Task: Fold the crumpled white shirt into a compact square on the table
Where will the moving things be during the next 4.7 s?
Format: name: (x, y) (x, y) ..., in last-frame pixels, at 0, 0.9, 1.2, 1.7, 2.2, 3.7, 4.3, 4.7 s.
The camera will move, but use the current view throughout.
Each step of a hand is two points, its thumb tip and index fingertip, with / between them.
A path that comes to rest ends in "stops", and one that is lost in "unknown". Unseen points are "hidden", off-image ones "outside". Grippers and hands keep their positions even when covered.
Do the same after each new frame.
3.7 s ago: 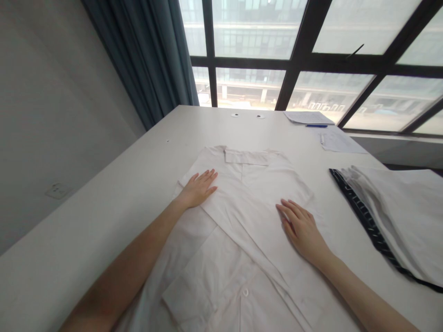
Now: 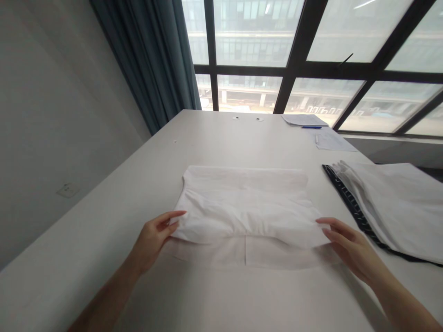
left hand: (183, 222)/(185, 213) (209, 251)/(217, 239) (208, 247)/(218, 237) (195, 251)/(194, 225) (172, 249)/(195, 231) (221, 253)/(231, 239) (211, 253)/(225, 248) (233, 250)/(247, 232)
right hand: (322, 229)/(317, 224) (292, 260)/(277, 243) (304, 249)/(284, 234) (312, 256)/(291, 241) (335, 254)/(306, 233) (294, 258)/(278, 246) (297, 253)/(287, 256) (261, 246)/(249, 226)

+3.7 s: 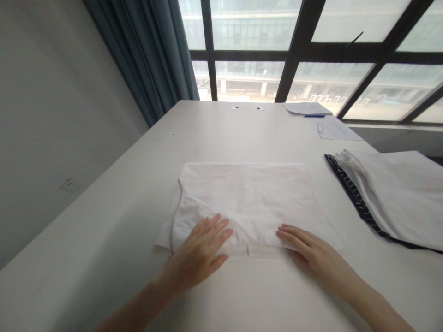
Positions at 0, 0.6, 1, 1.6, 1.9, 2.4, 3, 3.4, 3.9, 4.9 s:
white shirt: (248, 205) (247, 205) (248, 205) (248, 205) (248, 213) stops
left hand: (220, 244)/(230, 230) (210, 244)/(224, 239) (233, 241)/(247, 223) (214, 266)/(227, 241) (200, 281)/(214, 251) (230, 239)/(241, 220) (212, 228)/(210, 202) (244, 198)/(241, 181) (224, 184)/(222, 170) (235, 192)/(238, 177)
right hand: (293, 248)/(278, 236) (297, 243)/(286, 246) (261, 236)/(249, 217) (285, 246)/(278, 221) (293, 260)/(285, 233) (259, 248)/(240, 239) (285, 227)/(278, 207) (251, 193)/(242, 183) (269, 181)/(268, 170) (255, 189)/(248, 175)

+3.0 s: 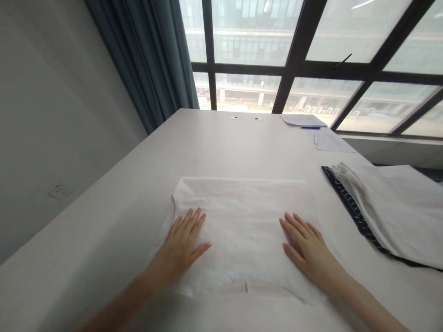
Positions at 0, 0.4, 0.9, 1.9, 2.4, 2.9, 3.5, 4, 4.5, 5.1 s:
left hand: (209, 243)/(208, 215) (242, 210)/(240, 192) (223, 194)/(220, 180) (234, 203)/(236, 188) (240, 196)/(239, 182) (230, 196)/(230, 182) (206, 192)/(208, 181) (243, 225)/(244, 205) (217, 229)/(217, 205) (199, 232)/(200, 212)
right hand: (285, 242)/(277, 220) (249, 205)/(241, 194) (268, 192)/(267, 181) (254, 200)/(246, 185) (249, 193)/(242, 180) (265, 192)/(263, 180) (293, 192)/(291, 182) (255, 224)/(247, 205) (274, 226)/(267, 205) (292, 221)/(287, 204)

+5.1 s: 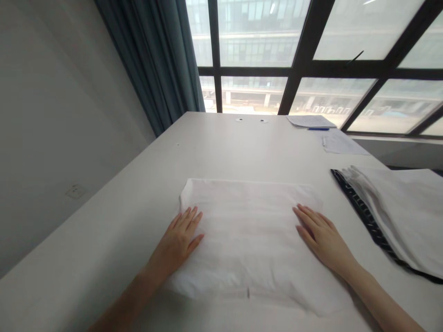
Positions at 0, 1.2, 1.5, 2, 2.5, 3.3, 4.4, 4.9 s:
left hand: (203, 235)/(205, 215) (228, 295)/(245, 265) unknown
right hand: (299, 227)/(293, 209) (277, 258)/(262, 241) (277, 257)/(262, 241) (276, 279)/(258, 249) (298, 313)/(274, 275) (265, 284)/(256, 248) (287, 243)/(272, 228) (271, 214)/(267, 199)

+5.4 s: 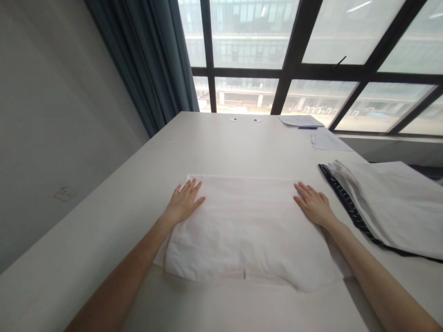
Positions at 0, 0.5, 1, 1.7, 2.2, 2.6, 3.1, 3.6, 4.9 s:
white shirt: (246, 226) (246, 226) (246, 226) (246, 226) (247, 226) (275, 231) (248, 233) (225, 229) (235, 212)
left hand: (202, 197)/(199, 183) (245, 193)/(240, 179) (225, 187)/(221, 174) (210, 193)/(213, 183) (235, 248)/(242, 221) (256, 253)/(258, 225) (220, 175)/(240, 184) (199, 168)/(208, 174) (213, 185)/(213, 173)
right hand: (297, 196)/(296, 186) (250, 190)/(248, 179) (274, 188)/(274, 178) (300, 192)/(312, 180) (306, 211)/(306, 206) (326, 201)/(322, 197) (265, 175)/(254, 166) (200, 206)/(196, 195) (251, 267)/(232, 239)

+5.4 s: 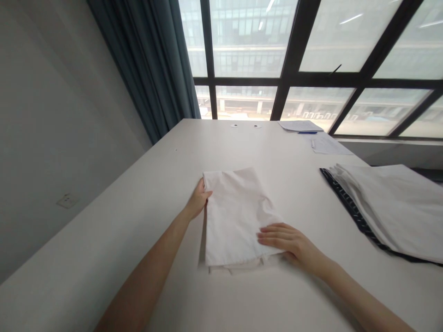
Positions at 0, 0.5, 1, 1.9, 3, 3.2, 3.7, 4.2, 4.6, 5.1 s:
white shirt: (238, 218) (239, 219) (242, 217) (245, 214) (249, 198) stops
left hand: (215, 193)/(214, 178) (214, 190)/(208, 174) (213, 188)/(209, 174) (211, 191)/(203, 172) (208, 209)/(209, 194) (207, 206)/(209, 196) (204, 205)/(207, 199) (216, 218)/(219, 215) (217, 214)/(217, 214) (219, 216)/(217, 215)
right hand: (276, 253)/(257, 243) (277, 256)/(261, 248) (282, 247)/(267, 243) (253, 266)/(238, 258) (287, 220)/(274, 212) (277, 233)/(267, 219) (285, 231)/(270, 222) (285, 233)/(271, 224) (285, 232)/(271, 223) (289, 228)/(277, 215)

